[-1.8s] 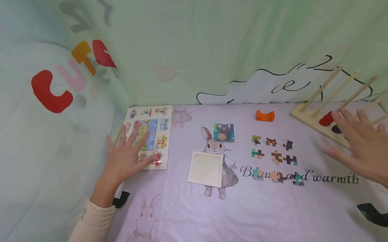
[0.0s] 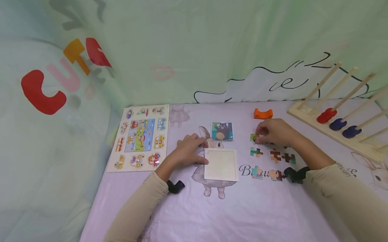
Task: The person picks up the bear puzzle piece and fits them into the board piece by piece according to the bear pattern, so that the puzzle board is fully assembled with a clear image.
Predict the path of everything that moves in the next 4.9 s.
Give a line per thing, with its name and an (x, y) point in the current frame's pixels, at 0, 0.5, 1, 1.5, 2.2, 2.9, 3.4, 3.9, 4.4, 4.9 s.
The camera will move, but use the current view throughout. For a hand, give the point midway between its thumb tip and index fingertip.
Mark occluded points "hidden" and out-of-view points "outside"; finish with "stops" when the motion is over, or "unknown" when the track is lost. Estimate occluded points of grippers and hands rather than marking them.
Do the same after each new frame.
green corner jigsaw piece: (254, 138) (249, 135) (230, 146) (218, 152) (213, 154) stops
right hand: (264, 139) (261, 135) (240, 145) (228, 150) (224, 151) (224, 152) (226, 156) stops

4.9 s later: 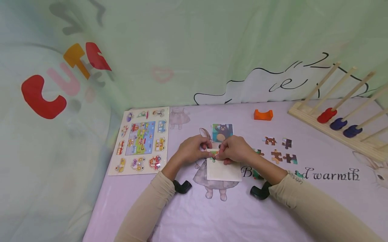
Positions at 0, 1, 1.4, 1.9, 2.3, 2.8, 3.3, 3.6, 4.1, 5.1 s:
brown bear-face jigsaw piece: (270, 141) (270, 141) (270, 141) (270, 141) (271, 141) (269, 141) (268, 141) (268, 142) (266, 141) (246, 147)
right hand: (227, 157) (238, 149) (256, 137) (276, 133) (279, 136) (279, 139) (280, 140) (282, 139) (279, 140) (258, 146)

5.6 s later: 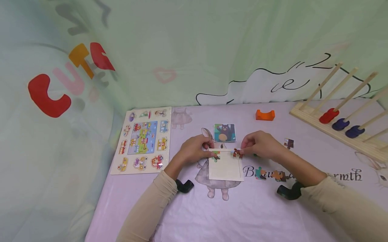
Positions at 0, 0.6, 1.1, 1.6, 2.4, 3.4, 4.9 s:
brown bear-face jigsaw piece: (237, 154) (227, 156) (223, 156) stops
right hand: (249, 151) (240, 153) (235, 152) (235, 152) (234, 152) (240, 154) (238, 155)

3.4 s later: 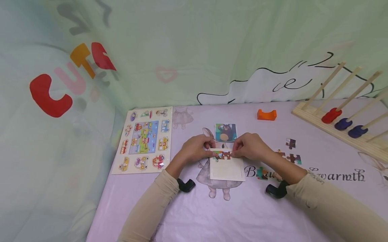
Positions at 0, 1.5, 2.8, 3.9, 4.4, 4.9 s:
right hand: (242, 154) (239, 154) (240, 155) (272, 142) (293, 136) (301, 138)

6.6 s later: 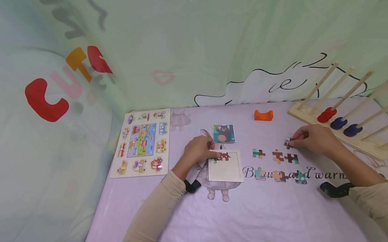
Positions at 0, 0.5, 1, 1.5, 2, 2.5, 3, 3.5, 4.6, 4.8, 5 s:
dark purple corner jigsaw piece: (288, 143) (286, 142) (275, 143) (262, 148) (251, 154) (242, 155) (236, 156) (233, 157) stops
right hand: (300, 142) (298, 142) (285, 142) (272, 146) (260, 152) (251, 152) (246, 153) (242, 153) (245, 157) stops

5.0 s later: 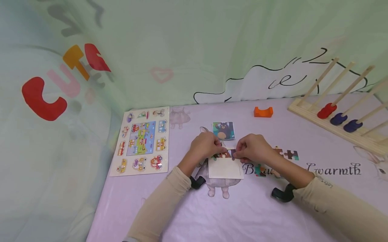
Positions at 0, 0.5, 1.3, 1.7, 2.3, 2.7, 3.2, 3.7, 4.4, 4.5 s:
left hand: (231, 151) (232, 150) (233, 151) (233, 151) (231, 150) (222, 148) (220, 148) (220, 143) stops

